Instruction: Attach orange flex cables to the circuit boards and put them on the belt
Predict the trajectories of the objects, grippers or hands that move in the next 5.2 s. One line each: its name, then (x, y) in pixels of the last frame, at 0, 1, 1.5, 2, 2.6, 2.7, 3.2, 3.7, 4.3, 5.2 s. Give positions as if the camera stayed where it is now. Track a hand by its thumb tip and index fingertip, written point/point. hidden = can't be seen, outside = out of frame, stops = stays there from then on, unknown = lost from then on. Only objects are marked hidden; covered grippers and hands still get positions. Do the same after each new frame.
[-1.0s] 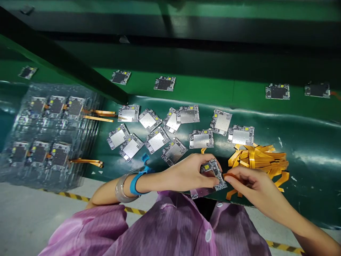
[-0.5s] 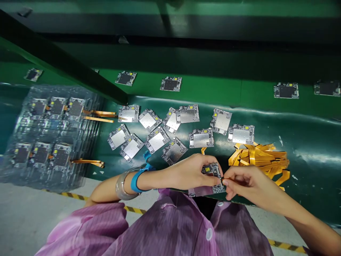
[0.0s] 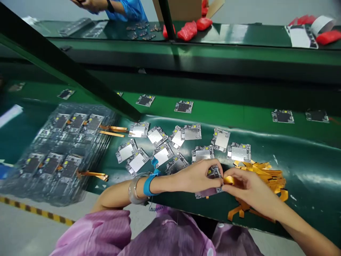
circuit board with silver shield: (210, 181) (326, 120) stops
circuit board with silver shield: (145, 100) (158, 101) (206, 163) (207, 177) (213, 187) (214, 186) (211, 187) (209, 192) (209, 194) (208, 198)
orange flex cable: (230, 181) (273, 127) stops
orange flex cable: hidden hidden hidden hidden (236, 182) (237, 183) (250, 210) (235, 197) (247, 214) (243, 213)
left hand: (223, 183)/(222, 177) (167, 99)/(157, 100) (206, 164)/(197, 157) (212, 179)/(208, 167) (220, 191)/(207, 188) (220, 191)/(207, 190) (224, 192)/(220, 184) (223, 199)/(213, 197) (225, 199)/(217, 201) (222, 201)/(213, 200)
right hand: (222, 185)/(223, 185) (249, 166)/(249, 167) (252, 187)/(242, 182) (231, 176)/(229, 180) (226, 183)/(227, 185) (227, 183)/(226, 185) (234, 187)/(232, 181) (226, 192)/(226, 199) (224, 199)/(225, 210) (224, 200)/(225, 210)

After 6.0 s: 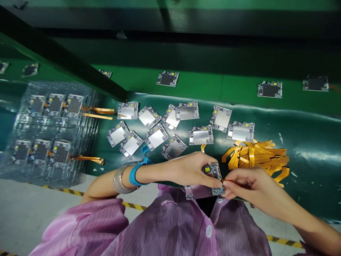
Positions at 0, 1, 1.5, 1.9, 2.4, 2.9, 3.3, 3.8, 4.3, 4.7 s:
circuit board with silver shield: (207, 181) outside stops
circuit board with silver shield: (168, 78) (184, 80) (191, 79) (205, 159) (209, 167) (206, 171) (204, 174) (203, 175) (204, 177) (205, 178)
orange flex cable: (245, 194) outside stops
orange flex cable: hidden hidden hidden (245, 157) (239, 165) (233, 162) (233, 181) stops
left hand: (223, 187)/(213, 183) (185, 89)/(184, 70) (193, 85)/(185, 83) (212, 158)/(206, 152) (215, 168)/(202, 169) unknown
right hand: (222, 184)/(224, 193) (253, 72)/(253, 71) (231, 156)/(226, 156) (230, 153)/(231, 150) (225, 160)/(225, 162) (227, 167)/(229, 163) (223, 171)/(225, 179) (222, 173)/(225, 182) (221, 178)/(224, 187) (221, 179)/(225, 190)

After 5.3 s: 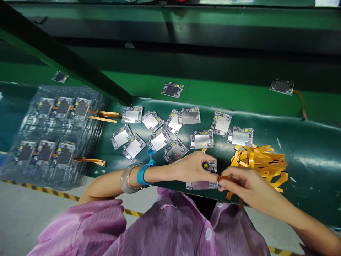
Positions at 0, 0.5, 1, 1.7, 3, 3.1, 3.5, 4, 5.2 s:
circuit board with silver shield: (206, 176) (212, 144) (257, 84) stops
circuit board with silver shield: (190, 116) (190, 116) (190, 114) (207, 154) (209, 174) (209, 175) (208, 177) (208, 180) (205, 169)
orange flex cable: (240, 198) (240, 154) (282, 94) stops
orange flex cable: hidden hidden hidden (240, 160) (233, 171) (231, 173) (230, 176) (231, 181) (229, 166)
left hand: (218, 180)/(208, 178) (202, 135)/(200, 135) (194, 122)/(193, 107) (214, 149)/(208, 145) (225, 174)/(219, 170) (224, 175)/(219, 172) (221, 177)/(218, 175) (222, 183)/(220, 180) (214, 155)/(210, 156)
right hand: (220, 181)/(222, 190) (222, 143)/(223, 146) (257, 90)/(259, 91) (235, 161)/(232, 162) (229, 169)/(233, 180) (227, 172)/(232, 183) (225, 175)/(229, 184) (225, 182)/(228, 190) (217, 166)/(217, 168)

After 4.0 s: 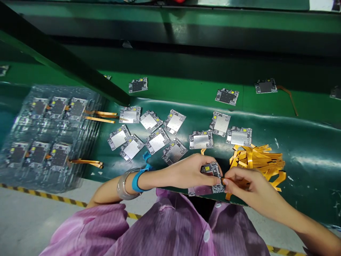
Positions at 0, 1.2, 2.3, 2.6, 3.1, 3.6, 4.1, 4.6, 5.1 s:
circuit board with silver shield: (208, 180) (205, 168) (318, 93) stops
circuit board with silver shield: (139, 85) (139, 85) (188, 92) (206, 152) (211, 168) (206, 174) (207, 178) (205, 178) (204, 179)
orange flex cable: (230, 181) (231, 170) outside stops
orange flex cable: hidden hidden hidden (244, 158) (236, 164) (239, 184) (231, 175) (227, 174) (228, 178)
left hand: (222, 182)/(220, 180) (214, 155)/(209, 155) (190, 98)/(182, 95) (213, 151)/(207, 143) (219, 171)/(209, 169) (221, 172)/(214, 166) (224, 177)/(214, 174) (216, 175)/(209, 175) (214, 176)/(207, 176)
right hand: (225, 182)/(228, 190) (217, 166)/(217, 168) (234, 167)/(229, 170) (239, 156)/(238, 157) (223, 161)/(225, 163) (230, 168)/(231, 173) (225, 171)/(225, 174) (221, 171)/(222, 173) (220, 175)/(220, 176)

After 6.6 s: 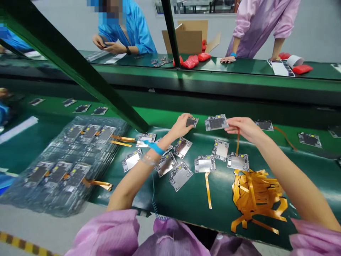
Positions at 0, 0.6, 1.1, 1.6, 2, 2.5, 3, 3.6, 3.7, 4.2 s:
circuit board with silver shield: (216, 122) (247, 124) stops
circuit board with silver shield: (192, 122) (199, 123) (205, 113) (205, 158) (197, 167) (198, 183) (201, 194) (182, 172) (175, 172) (159, 174)
circuit board with orange cable: (205, 164) (205, 164) (205, 164) (205, 164) (205, 164) (207, 170) (212, 179) (200, 162) (195, 164) (186, 111)
orange flex cable: (238, 141) (263, 136) stops
left hand: (194, 127)/(194, 119) (197, 130)/(199, 119) (206, 117)/(202, 114) (206, 160)/(196, 157) (199, 170)/(190, 167) (197, 189)/(199, 190) (194, 197)/(212, 195) (196, 179)/(192, 175) (195, 181)/(193, 178) (178, 172)/(167, 173)
right hand: (230, 120)/(226, 125) (250, 158)/(248, 157) (247, 211)/(243, 210) (242, 182)/(237, 181) (213, 200)/(208, 185) (212, 197)/(210, 185) (217, 182)/(217, 177) (205, 163)/(212, 162) (203, 166)/(207, 164) (198, 110)/(198, 111)

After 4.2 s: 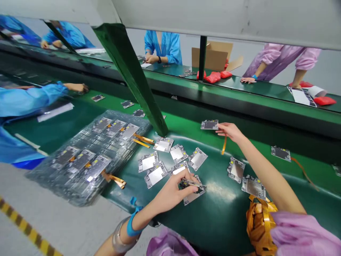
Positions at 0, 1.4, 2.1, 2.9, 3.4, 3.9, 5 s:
circuit board with silver shield: (193, 189) (223, 204) (224, 200) (234, 213) (236, 224) (231, 223) (234, 223)
circuit board with orange cable: (210, 125) (255, 148) stops
circuit board with silver shield: (254, 187) (255, 182) (271, 181) stops
orange flex cable: hidden hidden hidden (271, 219) outside (258, 237) outside
left hand: (199, 187)/(187, 186) (230, 209)/(221, 205) (230, 204)/(222, 201) (244, 215)/(238, 212) (251, 224)/(234, 225) (242, 217)/(236, 214) (247, 225)/(243, 221)
right hand: (219, 126)/(218, 126) (256, 185)/(256, 167) (270, 177)/(270, 176) (266, 213)/(266, 212) (257, 224)/(257, 228) (242, 229)/(242, 236) (257, 225)/(255, 228)

